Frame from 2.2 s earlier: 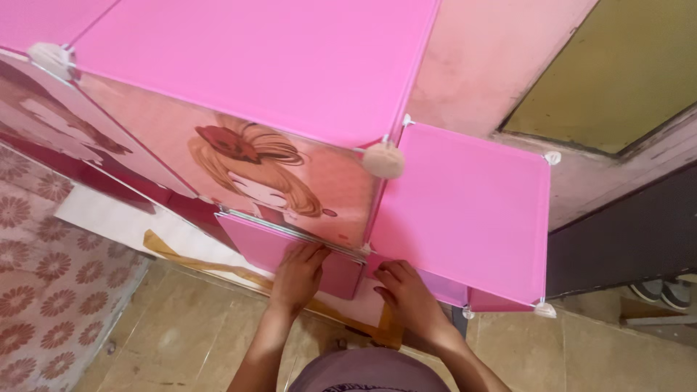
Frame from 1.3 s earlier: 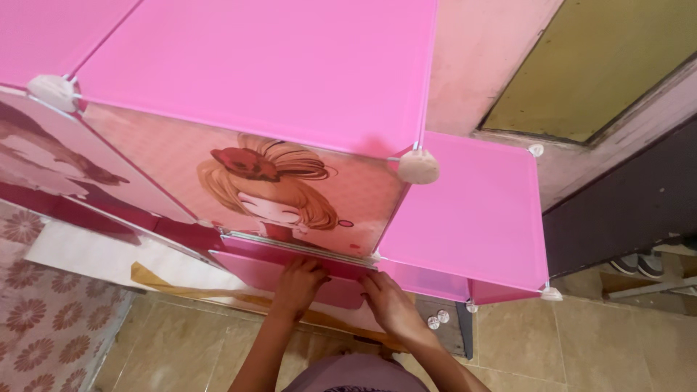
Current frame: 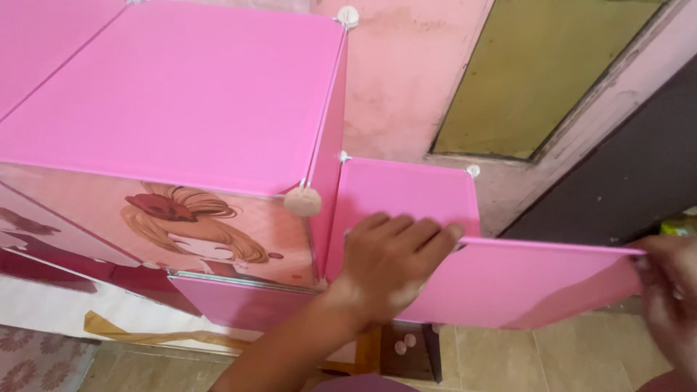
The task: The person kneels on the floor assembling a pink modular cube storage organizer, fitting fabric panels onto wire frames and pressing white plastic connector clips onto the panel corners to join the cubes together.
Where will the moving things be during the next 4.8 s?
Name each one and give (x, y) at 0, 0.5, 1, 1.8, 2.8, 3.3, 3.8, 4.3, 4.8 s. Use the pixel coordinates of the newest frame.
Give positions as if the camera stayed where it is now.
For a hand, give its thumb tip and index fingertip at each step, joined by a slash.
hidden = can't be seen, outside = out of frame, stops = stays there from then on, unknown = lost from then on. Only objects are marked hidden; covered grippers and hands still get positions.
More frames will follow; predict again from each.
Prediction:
pink square wire-framed panel: (495, 281) (522, 162) (466, 101) (440, 88) (438, 102) (445, 96) stops
left hand: (440, 250)/(450, 231) (468, 84)/(462, 84) (406, 23)/(416, 21) (338, 7)/(345, 0) (345, 26)/(357, 30) (342, 19)/(349, 11) (368, 15)/outside (383, 31)/(390, 12) (386, 30)/(391, 17)
right hand: (641, 262)/(636, 250) (649, 134)/(648, 137) (561, 64)/(562, 70) (525, 48)/(526, 51) (495, 59)/(497, 42) (455, 41)/(453, 32) stops

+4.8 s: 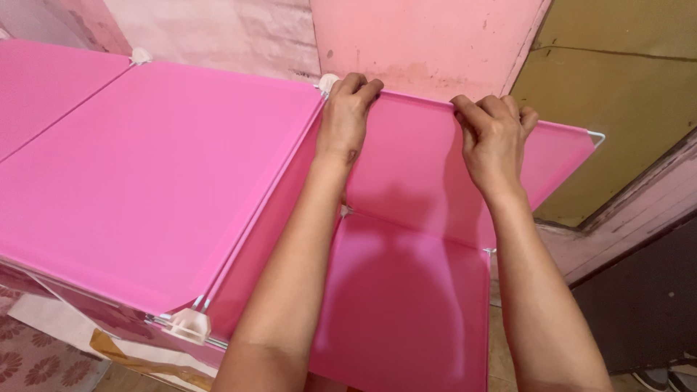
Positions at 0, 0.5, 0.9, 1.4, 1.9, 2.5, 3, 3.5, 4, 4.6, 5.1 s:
left hand: (374, 99)/(380, 85) (368, 95)/(376, 79) (322, 84)/(336, 73) (319, 98)/(333, 80) (318, 104)/(330, 90) (331, 106)/(327, 77) (355, 236)/(354, 217) (353, 232)/(350, 211) stops
right hand: (458, 113)/(456, 104) (462, 116)/(456, 108) (463, 119)/(456, 110) (460, 120)/(453, 110) (460, 116)/(454, 111) (457, 116)/(450, 111) (454, 114)/(449, 105) (451, 115)/(451, 109) (450, 114)/(449, 106) (400, 103)/(404, 98) (397, 99)/(401, 97)

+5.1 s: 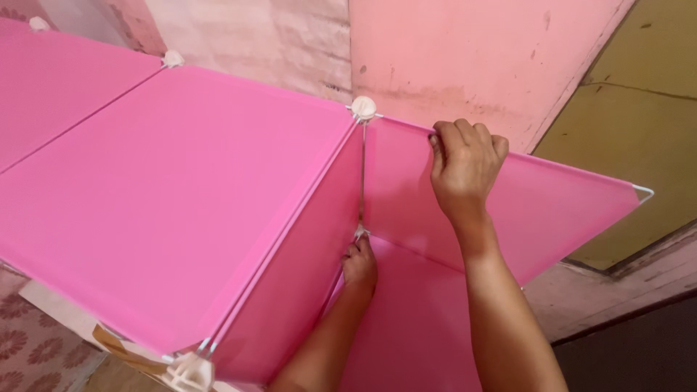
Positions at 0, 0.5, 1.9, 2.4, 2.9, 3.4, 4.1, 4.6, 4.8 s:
pink square wire-framed panel: (477, 209) (481, 208) (434, 206) stops
left hand: (366, 254)/(360, 231) (372, 256)/(368, 246) (513, 280)/(511, 279) (506, 245)/(512, 255) (528, 250)/(525, 262) (529, 249)/(523, 259) (536, 246)/(528, 259) stops
right hand: (431, 133)/(436, 131) (438, 132)/(439, 134) (499, 298)/(513, 273) (503, 299)/(517, 275) (501, 295)/(512, 275) (506, 293)/(510, 277) (515, 285)/(509, 274) (516, 285)/(514, 271) (518, 284)/(514, 270)

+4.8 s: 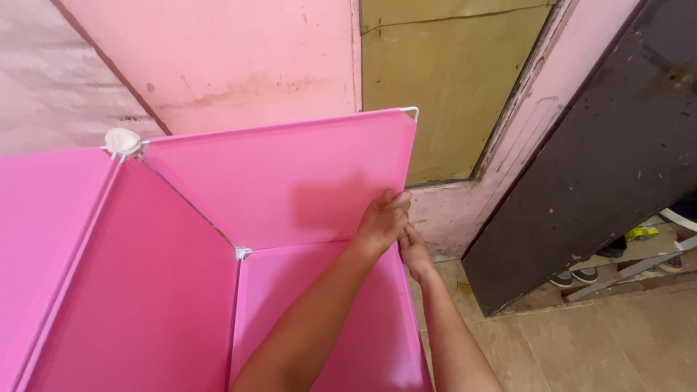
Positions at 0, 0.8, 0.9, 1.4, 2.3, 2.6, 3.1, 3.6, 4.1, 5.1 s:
pink square wire-framed panel: (298, 186) (303, 156) (309, 164) (298, 178) (311, 177) (310, 179) (314, 180) (318, 181) (325, 173) (326, 173)
left hand: (388, 190)/(387, 204) (413, 178)/(406, 182) (424, 186)/(415, 187) (402, 206)/(398, 213) (402, 186)/(404, 189) (407, 199)/(402, 192) (404, 190)/(402, 191) (380, 228)/(388, 223) (266, 247)/(255, 238) (268, 250)/(248, 234)

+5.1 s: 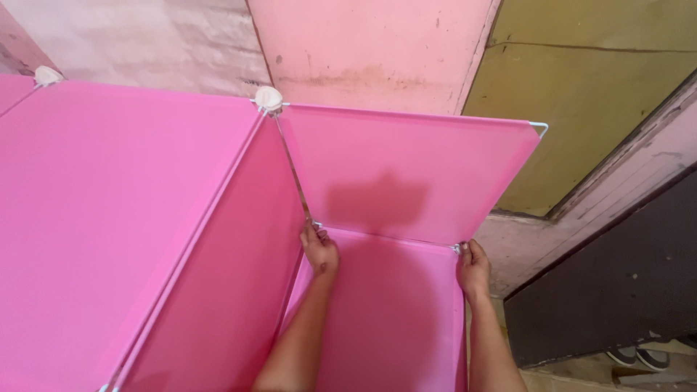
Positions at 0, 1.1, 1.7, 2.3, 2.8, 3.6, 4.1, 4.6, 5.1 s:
pink square wire-framed panel: (400, 176) (370, 186) (382, 182) (400, 179) (404, 172) (383, 212) stops
left hand: (325, 235)/(312, 215) (461, 230)/(456, 234) (465, 251)/(478, 244) (332, 129)/(328, 89) (315, 125)/(317, 94) (380, 240)/(375, 210) (405, 362)/(409, 339) outside outside
right hand: (464, 244)/(461, 241) (452, 256)/(460, 239) (449, 256)/(453, 247) (367, 154)/(360, 121) (360, 135)/(351, 101) (388, 246)/(381, 222) (418, 374)/(413, 352) outside outside

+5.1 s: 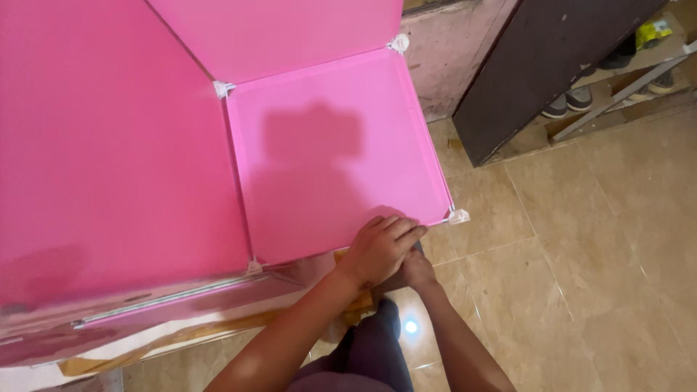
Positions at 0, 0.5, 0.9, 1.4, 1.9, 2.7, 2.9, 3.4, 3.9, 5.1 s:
pink square wire-framed panel: (292, 24) (292, 24) (292, 24) (292, 24) (292, 24) outside outside outside outside outside
round white plastic connector: hidden hidden (400, 251) (388, 269) (420, 144) outside outside outside outside outside
left hand: (408, 250)/(423, 228) (415, 232)/(430, 215) (402, 243)/(419, 215) (402, 200)/(410, 191) (371, 47)/(377, 24) outside outside outside outside outside
right hand: (397, 261)/(401, 252) (385, 265)/(389, 246) (392, 260)/(393, 237) (398, 279)/(383, 263) (429, 146)/(414, 126) outside outside outside outside outside

